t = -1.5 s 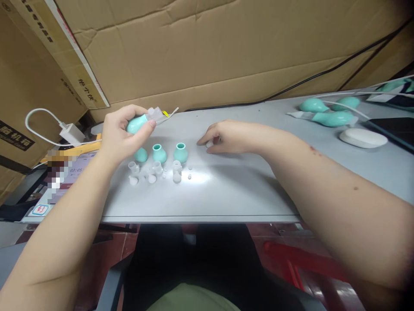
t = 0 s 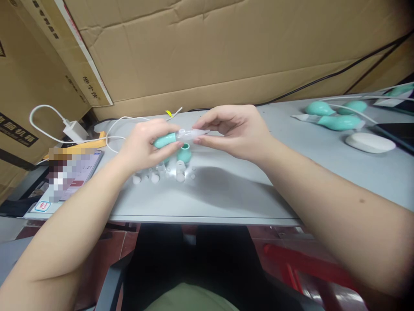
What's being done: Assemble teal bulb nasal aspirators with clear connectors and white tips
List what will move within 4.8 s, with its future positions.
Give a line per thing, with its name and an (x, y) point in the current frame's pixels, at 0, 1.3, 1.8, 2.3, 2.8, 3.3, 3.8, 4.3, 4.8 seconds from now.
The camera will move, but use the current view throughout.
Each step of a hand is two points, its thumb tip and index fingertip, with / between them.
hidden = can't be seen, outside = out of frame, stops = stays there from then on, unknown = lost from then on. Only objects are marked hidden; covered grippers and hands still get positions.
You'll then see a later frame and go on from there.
teal bulb with clear connector: (164, 141) (164, 140) (164, 140) (165, 141) (166, 143) (169, 145) (170, 144) (195, 125) (204, 139)
white pointed nozzle tip: (199, 133) (195, 135) (195, 134) (195, 135) (195, 137) (194, 139) (194, 137) (232, 96) (210, 116)
left hand: (182, 144)/(184, 138) (181, 142)/(182, 135) (181, 143)/(182, 137) (182, 143)/(182, 138) (184, 144)/(180, 137) (185, 146)/(178, 141) (185, 143)/(180, 137) (179, 137)/(174, 100) (172, 134)/(172, 126)
right hand: (191, 145)/(194, 133) (194, 135)/(184, 138) (192, 140)/(184, 134) (194, 135)/(189, 133) (193, 141)/(191, 137) (193, 143)/(195, 147) (187, 140)/(193, 149) (203, 103)/(211, 111) (200, 131)/(208, 130)

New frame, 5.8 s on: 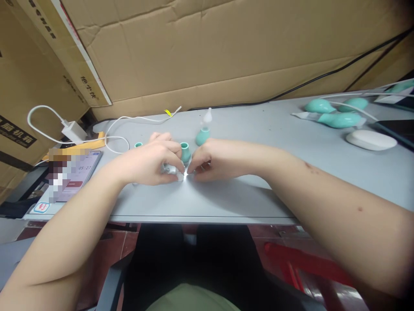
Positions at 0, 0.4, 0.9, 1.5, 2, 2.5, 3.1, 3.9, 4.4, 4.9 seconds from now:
small white valve cap: hidden hidden (177, 139) (180, 138) (179, 140) (181, 139) (181, 140) (183, 142) stops
tiny translucent valve insert: (192, 165) (192, 157) (191, 146) (190, 140) (187, 140) (186, 139) hidden hidden hidden hidden
left hand: (175, 174)/(181, 179) (180, 169)/(180, 172) (175, 143)/(168, 140) (177, 144)/(183, 135) (176, 145)/(181, 139) (179, 145)/(182, 139) (182, 145)/(183, 140) (181, 146)/(183, 145) (184, 148)/(183, 151) (184, 147)/(184, 151)
right hand: (199, 174)/(191, 181) (202, 172)/(201, 180) (189, 152)/(193, 149) (185, 147)/(191, 140) (183, 146)/(185, 139) (182, 143)/(185, 142) (181, 144)/(189, 139) (179, 148)/(189, 139) (182, 148)/(191, 143) (182, 148)/(191, 144)

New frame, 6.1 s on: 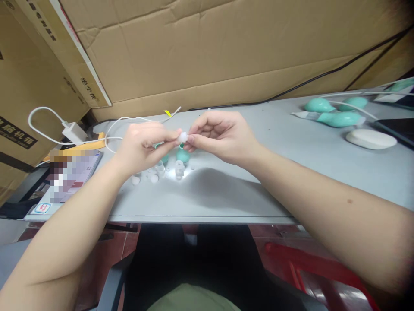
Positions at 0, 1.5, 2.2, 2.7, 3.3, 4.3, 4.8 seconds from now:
clear plastic connector: (180, 167) (180, 167) (180, 167) (179, 172) (180, 165) (178, 133) (178, 132)
small white valve cap: (183, 137) (187, 145) (198, 149) hidden hidden (184, 138) (184, 138)
left hand: (181, 141)/(180, 144) (180, 149)/(188, 148) (177, 166)/(176, 170) (184, 184)/(181, 177) (182, 169)/(177, 169) (184, 136)/(184, 126) (187, 140)/(184, 126)
right hand: (180, 142)/(192, 138) (186, 148)/(194, 143) (189, 155)/(198, 152) (202, 167)/(198, 174) (197, 168)/(195, 173) (181, 140)/(187, 137) (179, 143)/(189, 139)

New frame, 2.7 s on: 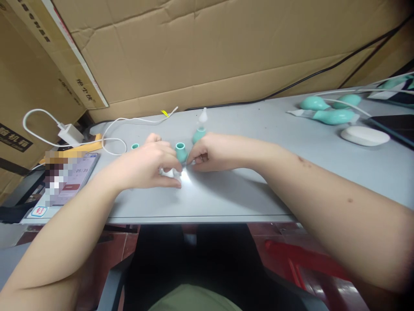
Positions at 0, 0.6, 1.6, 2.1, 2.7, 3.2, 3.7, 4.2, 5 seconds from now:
clear plastic connector: (177, 172) (178, 165) (174, 133) (174, 133) (176, 135) (178, 135) (179, 132) (179, 137) (178, 138)
left hand: (181, 185)/(178, 177) (179, 169)/(174, 169) (179, 136)/(180, 126) (183, 140)/(181, 126) (186, 147)/(182, 129) (185, 144)/(185, 131) (180, 135)/(184, 111) (188, 140)/(183, 139) (182, 142)/(180, 144)
right hand: (199, 167)/(195, 174) (194, 168)/(192, 172) (176, 140)/(183, 137) (174, 143)/(185, 139) (177, 146)/(184, 142) (178, 149)/(186, 143) (176, 146)/(177, 121) (176, 146)/(174, 135) (177, 145)/(175, 139)

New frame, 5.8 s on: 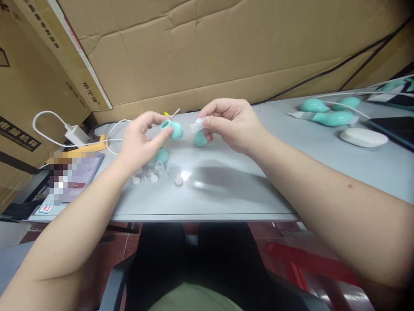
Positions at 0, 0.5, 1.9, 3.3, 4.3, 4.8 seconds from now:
teal rubber bulb: (173, 130) (142, 110) (165, 139) (170, 143) stops
clear plastic connector: (198, 125) (195, 127) (192, 124) (187, 139) stops
left hand: (174, 128)/(169, 124) (137, 96)/(149, 102) (177, 142)/(179, 137) (176, 146)/(179, 142) (178, 143)/(177, 137) (180, 145)/(183, 138)
right hand: (191, 122)/(199, 123) (188, 129)/(198, 126) (183, 135)/(188, 120) (185, 139)/(193, 136) (181, 142)/(195, 137) (179, 146)/(191, 139)

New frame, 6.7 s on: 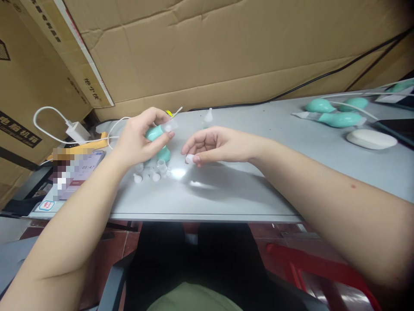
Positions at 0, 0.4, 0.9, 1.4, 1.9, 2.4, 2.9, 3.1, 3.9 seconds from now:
teal rubber bulb: (155, 133) (158, 135) (164, 142) (164, 142) stops
clear plastic connector: (170, 127) (174, 132) (180, 138) stops
white pointed nozzle tip: (190, 159) (192, 151) (194, 137) (193, 137) (190, 137) stops
left hand: (171, 133)/(168, 125) (173, 137)/(176, 133) (179, 143)/(182, 141) (181, 145)/(183, 140) (182, 145)/(183, 140) (183, 145)/(182, 142) stops
right hand: (188, 166)/(183, 156) (187, 162)/(189, 148) (187, 147)/(192, 138) (186, 145)/(188, 139) (191, 141)/(185, 141) (190, 142)/(185, 143) (189, 142)/(184, 144) (188, 144)/(186, 146) (190, 141)/(188, 136)

